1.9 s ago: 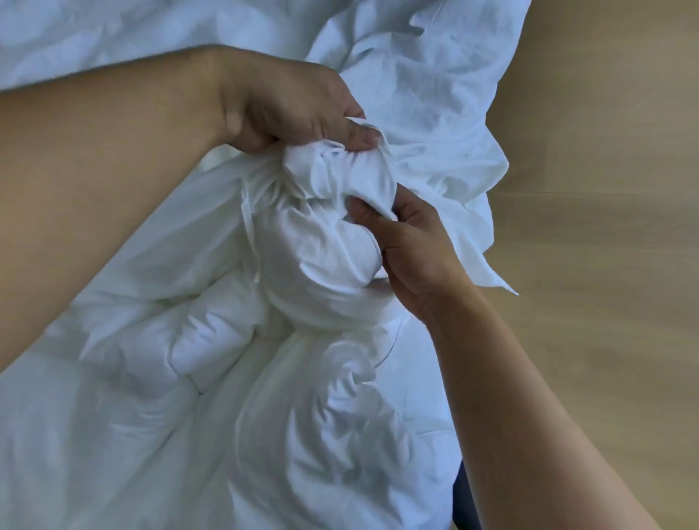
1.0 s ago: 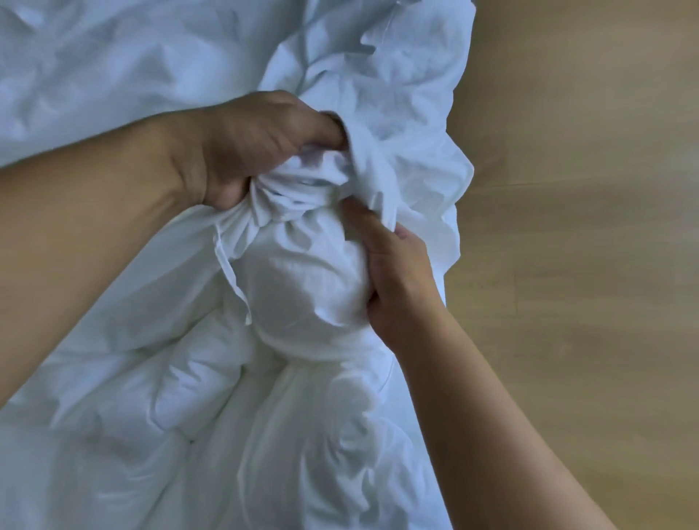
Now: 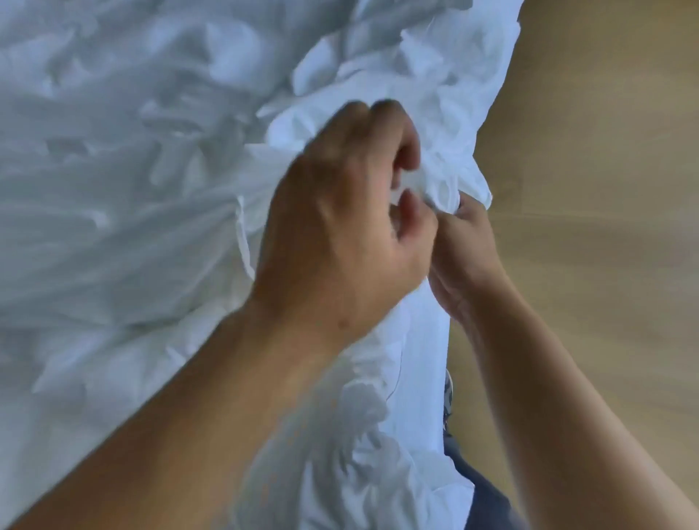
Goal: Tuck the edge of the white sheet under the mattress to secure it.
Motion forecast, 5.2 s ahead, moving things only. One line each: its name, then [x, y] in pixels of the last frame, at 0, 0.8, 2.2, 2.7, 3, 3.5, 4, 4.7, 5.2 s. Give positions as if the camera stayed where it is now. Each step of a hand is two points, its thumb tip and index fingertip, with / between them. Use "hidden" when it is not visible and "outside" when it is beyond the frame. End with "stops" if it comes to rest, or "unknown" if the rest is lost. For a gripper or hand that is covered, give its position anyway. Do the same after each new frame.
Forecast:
white sheet (duvet cover): [262, 98] [279, 111] [285, 62] [306, 61] [329, 57] [287, 65] [298, 75] [244, 58] [237, 50]
white quilted duvet: [131, 372] [237, 475] [266, 436] [279, 460] [333, 466] [317, 489] [318, 436] [224, 437] [214, 418]
left hand: [398, 197]/[396, 175] [399, 258]/[400, 222] [386, 229]/[377, 221] [388, 231]/[378, 238] [409, 195]/[379, 206] [475, 223]/[474, 215] [425, 198]/[426, 203] [395, 200]/[400, 187] [342, 209]/[328, 197]
right hand: [399, 217]/[396, 205] [373, 220]/[426, 192] [387, 207]/[381, 207] [388, 174]/[381, 189] [398, 183]/[381, 189] [346, 152]/[348, 184] [353, 144]/[352, 164] [349, 113]/[334, 149] [333, 84]/[338, 110]

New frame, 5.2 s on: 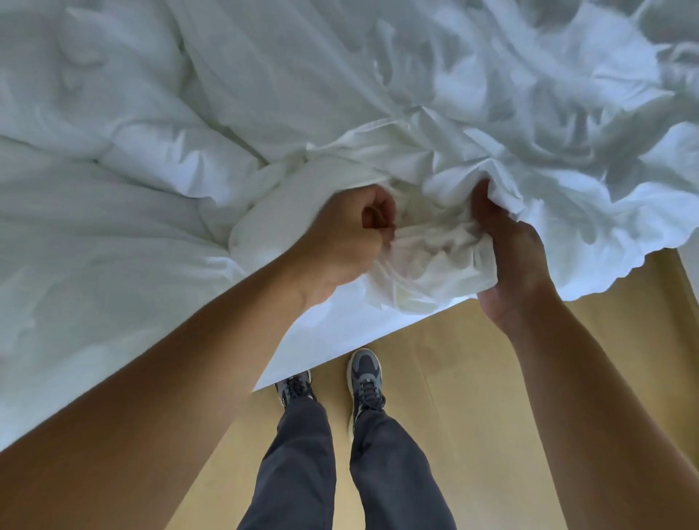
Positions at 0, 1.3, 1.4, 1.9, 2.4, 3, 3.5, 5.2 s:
white sheet (duvet cover): [470, 104] [457, 116] [458, 117] [465, 117] [455, 119] [448, 119] [456, 100] [478, 109]
white quilted duvet: [153, 208] [157, 199] [161, 202] [153, 182] [156, 202] [168, 200] [170, 194] [137, 117]
left hand: [380, 237]/[387, 224] [423, 257]/[420, 264] [409, 259]/[405, 267] [372, 259]/[373, 265] [386, 251]/[390, 254] [383, 230]/[390, 228] [352, 208]/[360, 202] [320, 198]/[306, 181]
right hand: [474, 191]/[454, 199] [479, 185]/[438, 194] [471, 192]/[433, 202] [452, 209]/[426, 223] [453, 210]/[428, 225] [462, 206]/[439, 221] [511, 186]/[449, 180] [393, 240]/[390, 238]

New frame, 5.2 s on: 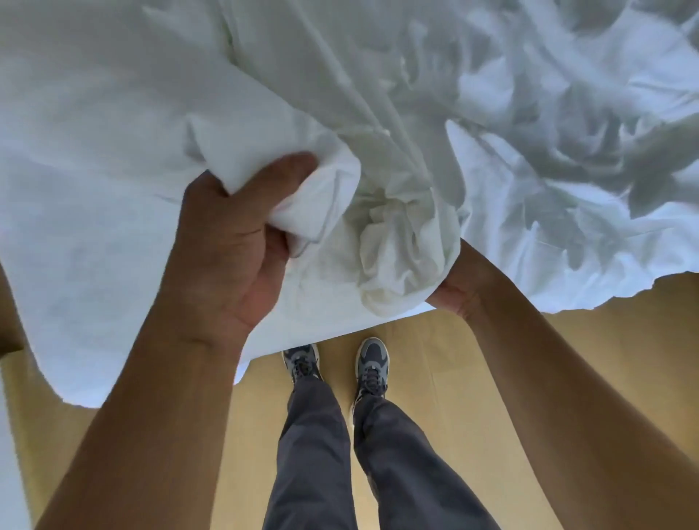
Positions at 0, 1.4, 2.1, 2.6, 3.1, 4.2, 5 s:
white sheet (duvet cover): [481, 109] [481, 128] [459, 101] [462, 103] [377, 105] [274, 180] [231, 134]
white quilted duvet: [175, 98] [200, 129] [162, 110] [63, 75] [63, 75] outside outside
left hand: [310, 174]/[303, 160] [356, 195]/[363, 195] [291, 211]/[281, 224] [334, 218]/[398, 180] [161, 236]/[151, 244] [181, 329]/[190, 278] [163, 299]/[172, 280]
right hand: [394, 227]/[388, 224] [349, 246]/[352, 246] [360, 255]/[350, 262] [353, 284]/[352, 296] [345, 267]/[347, 274] [238, 394]/[237, 394] [255, 321]/[264, 321]

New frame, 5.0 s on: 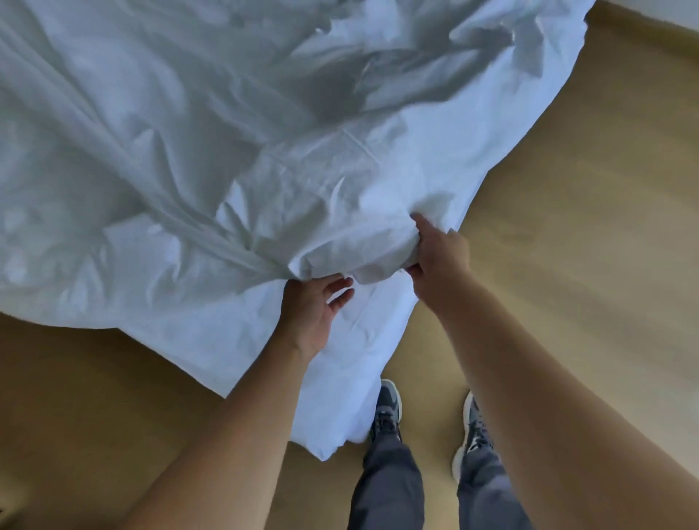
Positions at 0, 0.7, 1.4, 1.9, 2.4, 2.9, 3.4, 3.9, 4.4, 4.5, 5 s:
white sheet (duvet cover): [306, 109] [295, 125] [233, 116] [158, 71] [170, 85] [77, 68] outside outside outside outside outside
white quilted duvet: [98, 251] [108, 278] [11, 307] [53, 226] [53, 226] [53, 226] [53, 226] [58, 225] [37, 214] [39, 221] [43, 214]
left hand: [338, 273]/[331, 258] [346, 309]/[352, 306] [252, 360]/[271, 347] [185, 363]/[187, 375] [51, 164]/[57, 184] outside outside outside outside outside outside
right hand: [409, 215]/[410, 223] [425, 338]/[426, 334] [339, 379]/[345, 381] [323, 381]/[375, 379] [142, 328]/[147, 316] outside/[10, 216] outside outside outside outside outside

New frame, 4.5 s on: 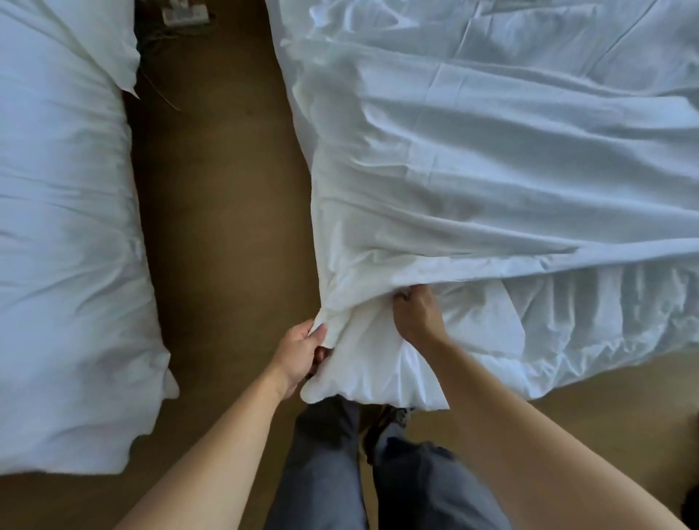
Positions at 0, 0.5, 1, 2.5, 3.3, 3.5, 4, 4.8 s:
white sheet (duvet cover): [502, 137] [570, 125] outside [521, 89] [539, 58] [534, 79] [558, 45] outside
white quilted duvet: [497, 333] [528, 320] [567, 287] [557, 304] [560, 279] [572, 283] [601, 278] [662, 243]
left hand: [325, 325]/[338, 335] [337, 326]/[354, 326] [326, 182]/[346, 181] [365, 245]/[364, 229] [394, 234]/[402, 215] [408, 227]/[422, 200] [421, 177]/[428, 180] [438, 122]/[444, 118]
right hand: [404, 300]/[401, 293] [403, 260]/[410, 239] [442, 184]/[437, 171] [388, 295]/[388, 248] [517, 223]/[510, 211] [527, 220]/[528, 215] [464, 232]/[469, 229] [444, 178]/[444, 159]

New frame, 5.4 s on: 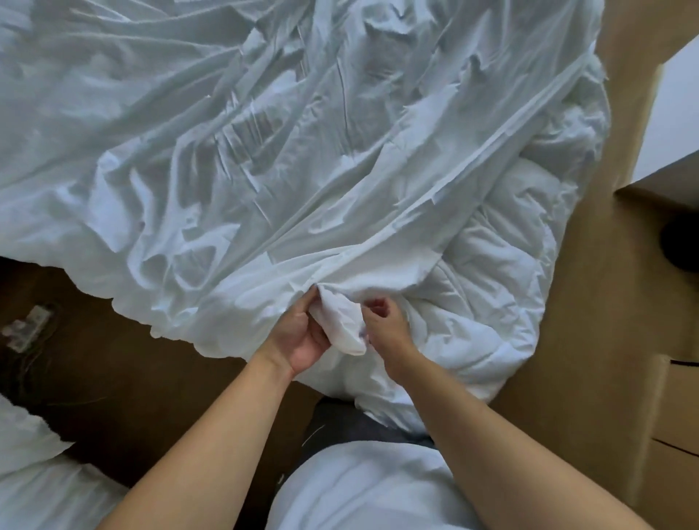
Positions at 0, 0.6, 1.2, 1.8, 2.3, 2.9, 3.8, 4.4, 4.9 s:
white sheet (duvet cover): [295, 142] [276, 140] [276, 143] [278, 144] [275, 142] [265, 140] [266, 140] [269, 136] [266, 142]
left hand: [322, 287]/[343, 293] [337, 333]/[340, 325] [311, 321]/[324, 306] [362, 347]/[320, 311] [325, 336]/[332, 323] [323, 352]/[311, 327] [309, 312]/[302, 311] [318, 338]/[298, 317] [309, 328]/[310, 314]
right hand: [356, 304]/[361, 304] [355, 309]/[354, 313] [343, 334]/[342, 334] [360, 330]/[346, 326] [349, 326]/[347, 328] [336, 296]/[338, 309] [313, 332]/[316, 328] [340, 295]/[339, 309] [338, 308]/[341, 314]

